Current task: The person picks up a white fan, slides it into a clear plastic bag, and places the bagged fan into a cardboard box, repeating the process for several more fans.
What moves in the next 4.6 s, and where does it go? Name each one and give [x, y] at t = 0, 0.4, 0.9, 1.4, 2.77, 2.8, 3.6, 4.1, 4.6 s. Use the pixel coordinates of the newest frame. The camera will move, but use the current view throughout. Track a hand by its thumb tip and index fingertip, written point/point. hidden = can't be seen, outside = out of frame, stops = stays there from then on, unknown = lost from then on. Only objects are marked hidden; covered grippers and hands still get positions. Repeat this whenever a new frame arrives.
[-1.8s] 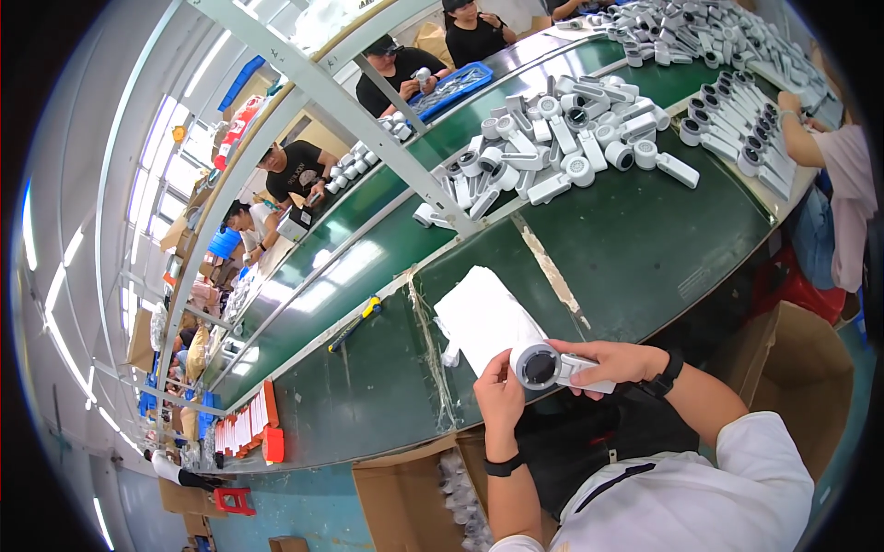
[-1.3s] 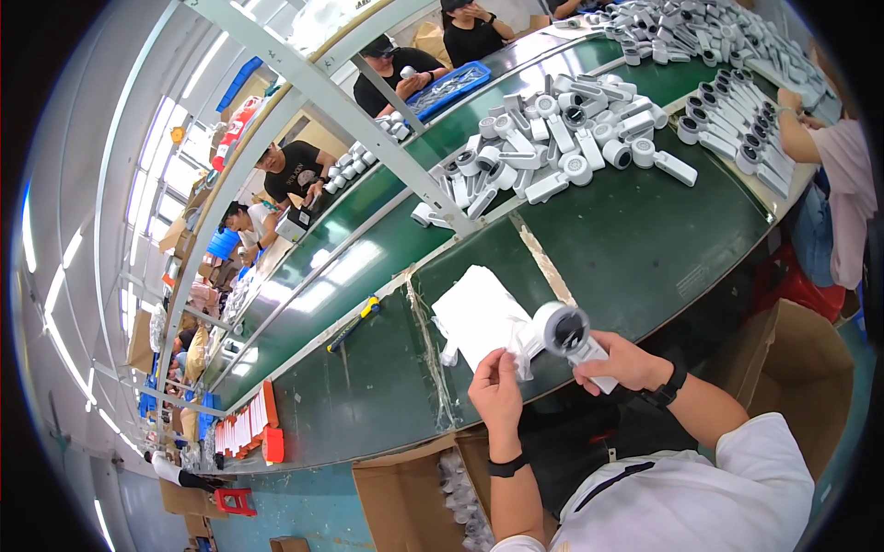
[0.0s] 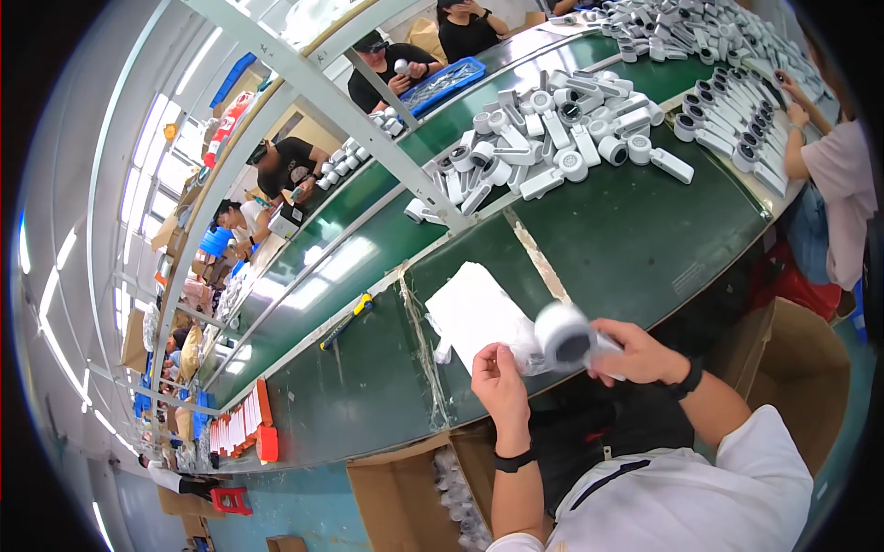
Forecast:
white handheld fan: [580, 342] [567, 377] [548, 353] [519, 353] [396, 390] [390, 384] [377, 385] stops
clear plastic bag: [525, 348] [538, 348] [532, 345] [510, 348] [396, 386] [389, 382] [379, 386] stops
white handheld fan: [659, 159] [659, 159] [659, 159] [659, 159] [659, 159] [659, 159] [659, 159] [659, 159] [654, 190]
left hand: [500, 347]/[500, 345] [520, 347]/[519, 345] [526, 354]/[525, 354] [532, 370]/[533, 364] [416, 396]/[412, 393] [406, 394]/[402, 393] [455, 376]/[448, 376] [444, 382]/[444, 383] [441, 379]/[440, 379]
right hand: [594, 358]/[582, 330] [587, 382]/[557, 350] [558, 366]/[547, 329] [538, 370]/[535, 322] [588, 326]/[586, 327] [590, 322]/[588, 324] [590, 318]/[591, 315] [668, 185]/[677, 152] [670, 202]/[660, 201]

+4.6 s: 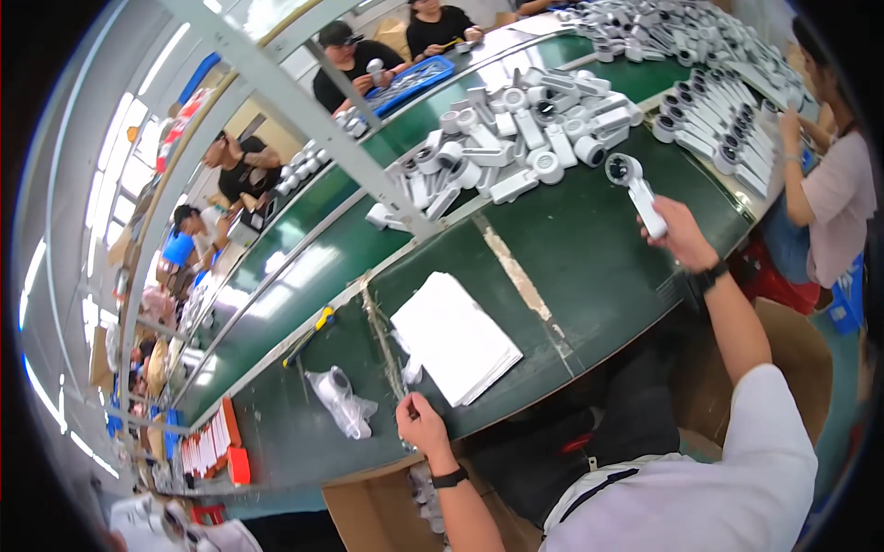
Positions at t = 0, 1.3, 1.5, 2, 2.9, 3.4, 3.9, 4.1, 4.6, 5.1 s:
white handheld fan: [638, 193] [585, 313] [580, 322] [560, 337] [539, 290] [554, 386] [535, 374] [538, 377] [532, 380] [521, 333]
clear plastic bag: hidden [433, 333] [441, 330] [466, 336] [501, 358] [499, 348] [503, 364] [513, 371] [504, 368] [520, 335]
left hand: [414, 395]/[413, 394] [462, 350]/[458, 347] [459, 352]/[459, 346] [470, 348]/[467, 343] [488, 358]/[487, 355] [480, 349]/[483, 348] [479, 361]/[482, 359] [495, 365]/[494, 360] [493, 365]/[488, 360] [554, 381]/[551, 376]
right hand: [654, 205]/[643, 204] [587, 343]/[583, 321] [582, 354]/[577, 330] [555, 377]/[556, 350] [530, 333]/[540, 314] [578, 393]/[553, 336] [553, 380]/[528, 352] [552, 385]/[528, 352] [544, 391]/[520, 349] [528, 362]/[522, 322]

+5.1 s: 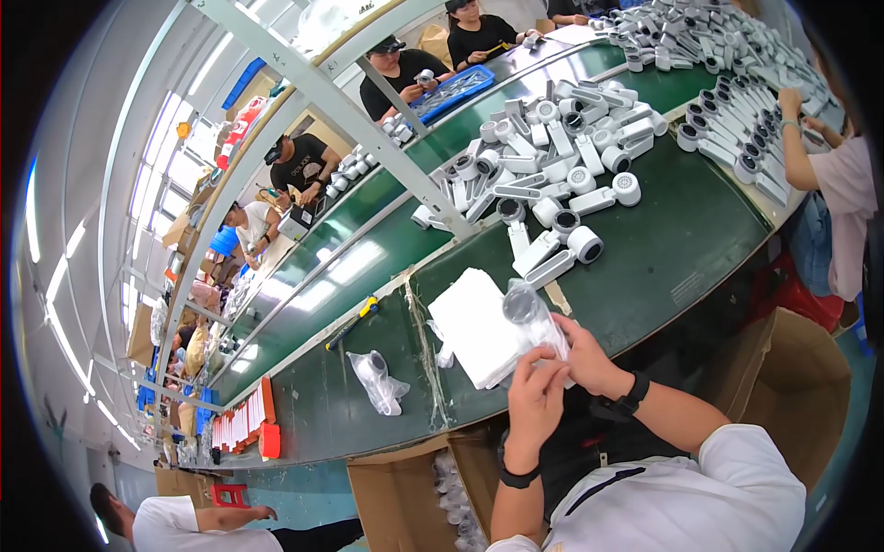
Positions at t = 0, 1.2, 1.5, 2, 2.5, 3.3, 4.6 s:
white handheld fan: [536, 323] [382, 423] [351, 412] [357, 398] stops
clear plastic bag: [536, 326] [386, 416] [349, 413] [356, 399] stops
white handheld fan: [566, 259] [566, 259] [566, 259] [566, 259] [566, 259] [566, 259] [551, 327]
left hand: [564, 369]/[562, 364] [400, 431]/[398, 426] [364, 420]/[352, 426] [447, 351]/[444, 349] [455, 354]/[456, 354] [444, 371]/[447, 372] [529, 369]/[528, 361]
right hand: [545, 353]/[543, 316] [557, 357]/[555, 352] [561, 347]/[562, 345] [586, 319]/[585, 317] [585, 324]/[583, 322] [561, 282]/[562, 255] [538, 373]/[542, 333]

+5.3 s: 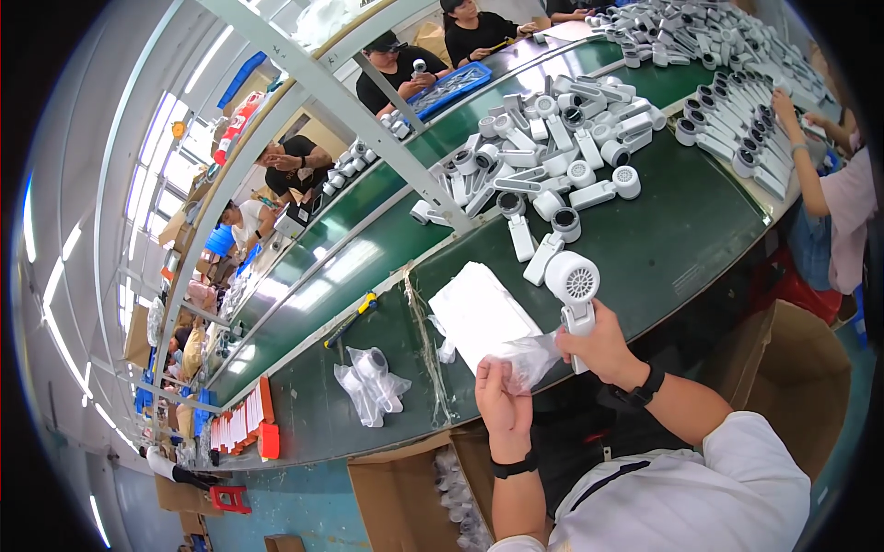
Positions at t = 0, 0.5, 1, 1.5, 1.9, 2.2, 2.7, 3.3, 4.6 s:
white handheld fan: [576, 297] [571, 374] [550, 337] [553, 322] [504, 350] [430, 379] [331, 419] [353, 395] [353, 395]
clear plastic bag: [525, 359] [543, 350] [532, 334] [552, 332] [514, 346] [441, 376] [333, 420] [352, 398] [352, 398]
white handheld fan: [552, 244] [552, 244] [552, 244] [552, 244] [552, 244] [552, 244] [552, 244] [552, 244] [576, 292]
left hand: [496, 358]/[495, 354] [518, 347]/[515, 345] [552, 356]/[553, 351] [533, 362]/[519, 346] [522, 368]/[524, 344] [462, 390]/[454, 377] [348, 432]/[338, 439] [425, 377]/[426, 376] [496, 340]/[492, 340]
right hand: [557, 339]/[564, 314] [600, 384]/[569, 322] [562, 364]/[559, 326] [555, 339]/[550, 313] [569, 328]/[562, 316] [567, 351]/[561, 346] [561, 347]/[562, 344] [557, 337]/[557, 329] [586, 317]/[585, 286]

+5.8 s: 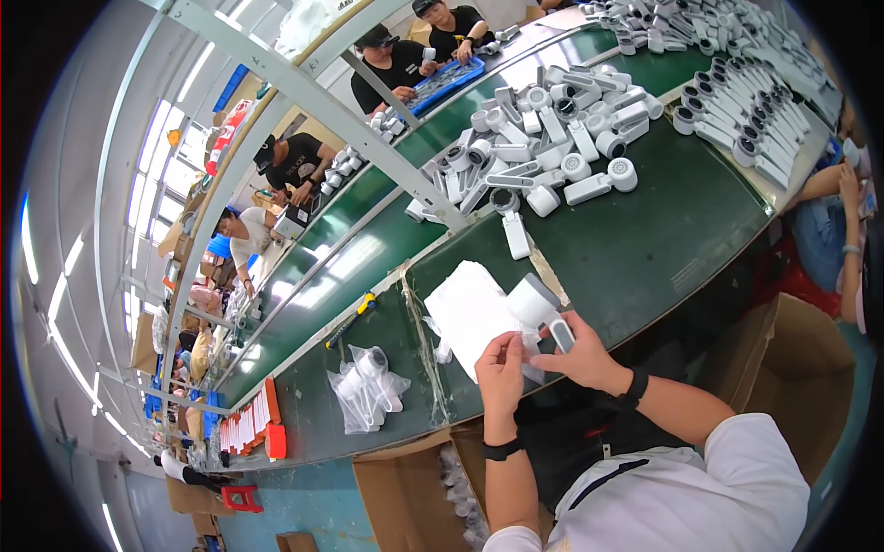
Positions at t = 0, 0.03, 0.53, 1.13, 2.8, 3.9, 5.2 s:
white handheld fan: [380, 378] [380, 378] [380, 378] [380, 378] [380, 378] [380, 378] [372, 439]
clear plastic bag: [383, 379] [383, 379] [383, 379] [383, 379] [383, 379] [383, 379] [375, 439]
white handheld fan: [365, 389] [365, 389] [365, 389] [365, 389] [365, 389] [365, 389] [360, 446]
clear plastic bag: [365, 391] [365, 391] [365, 391] [365, 391] [365, 391] [365, 391] [359, 446]
white handheld fan: [352, 397] [352, 397] [352, 397] [352, 397] [352, 397] [352, 397] [352, 458]
clear plastic bag: [351, 400] [351, 400] [351, 400] [351, 400] [351, 400] [351, 400] [351, 457]
white handheld fan: [546, 315] [543, 315] [574, 315] [560, 369] [339, 422] [350, 412] [349, 473]
clear plastic bag: [522, 348] [523, 348] [535, 348] [526, 340] [343, 417] [350, 413] [347, 473]
left hand: [514, 337]/[516, 333] [516, 337]/[518, 334] [501, 338]/[507, 339] [515, 347]/[516, 345] [364, 432]/[355, 430] [394, 389]/[370, 396] [391, 462]/[377, 478]
right hand: [546, 354]/[550, 326] [541, 354]/[546, 325] [570, 342]/[569, 314] [569, 381]/[551, 350] [557, 349]/[557, 345] [565, 346]/[570, 345] [565, 346]/[569, 344]

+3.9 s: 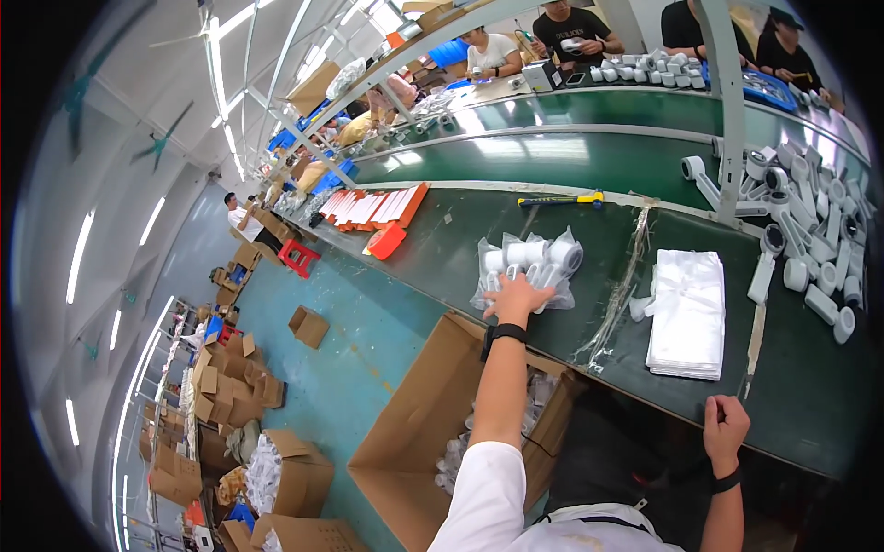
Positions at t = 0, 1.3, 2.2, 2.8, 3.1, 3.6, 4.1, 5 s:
white handheld fan: [557, 269] [493, 317] [479, 478] [501, 518] [499, 516] hidden hidden hidden
clear plastic bag: [559, 272] [496, 319] [480, 479] [501, 519] [499, 517] hidden hidden hidden
white handheld fan: [535, 265] [476, 314] [467, 476] [491, 513] [487, 510] hidden hidden hidden
clear plastic bag: [535, 264] [477, 312] [466, 477] [491, 514] [487, 511] hidden hidden hidden
white handheld fan: [514, 266] [457, 316] [455, 476] [479, 510] [475, 508] hidden hidden hidden
clear plastic bag: [514, 264] [458, 315] [455, 477] [479, 511] [475, 509] hidden hidden hidden
white handheld fan: [492, 275] [438, 324] [442, 479] [466, 507] [465, 506] hidden hidden hidden
clear plastic bag: [489, 276] [435, 323] [441, 480] [465, 509] [465, 507] hidden hidden hidden
white handheld fan: [765, 265] [765, 265] [765, 265] [765, 265] [765, 265] [765, 265] [765, 265] [773, 361]
left hand: [552, 292]/[522, 277] [486, 348]/[457, 349] [474, 493]/[457, 496] [488, 535]/[480, 522] [469, 519]/[467, 518] [496, 361]/[498, 356] [594, 307]/[594, 310] [675, 338]/[672, 327]
right hand: [714, 400]/[716, 403] [715, 400]/[717, 402] [745, 400]/[747, 402] [764, 386]/[770, 387] [751, 386]/[757, 385] [714, 398]/[715, 400] [770, 346]/[781, 332] [748, 385]/[749, 365]

